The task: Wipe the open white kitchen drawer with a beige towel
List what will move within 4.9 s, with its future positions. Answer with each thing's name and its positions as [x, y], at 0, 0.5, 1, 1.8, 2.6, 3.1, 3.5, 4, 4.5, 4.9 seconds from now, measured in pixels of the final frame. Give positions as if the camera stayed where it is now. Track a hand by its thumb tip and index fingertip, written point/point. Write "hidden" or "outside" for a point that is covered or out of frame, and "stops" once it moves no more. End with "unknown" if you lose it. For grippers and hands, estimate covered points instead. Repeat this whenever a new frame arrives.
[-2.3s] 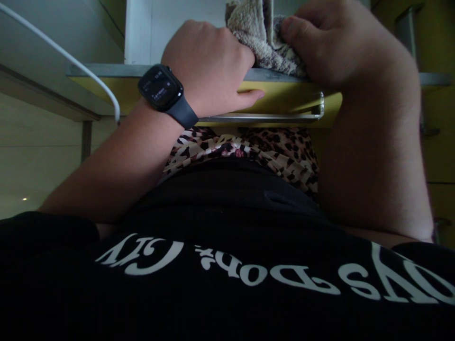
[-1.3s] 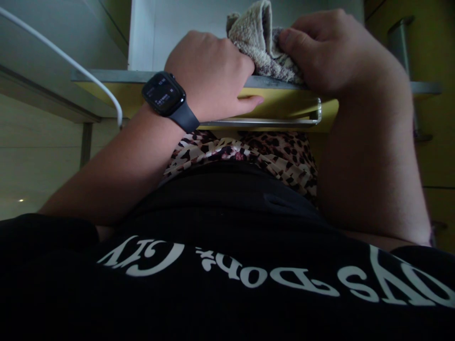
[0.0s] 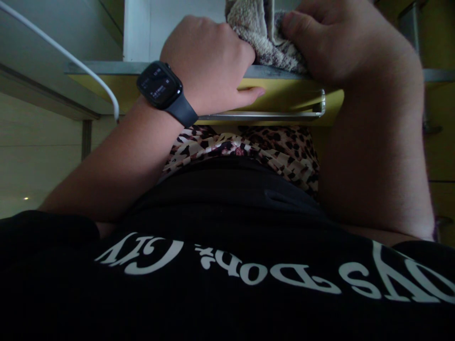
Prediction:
right hand: [286, 17]/[309, 45] [284, 18]/[306, 46] [284, 19]/[305, 46] [282, 22]/[301, 50] [284, 20]/[307, 45] [285, 18]/[307, 45] [284, 21]/[305, 47] stops

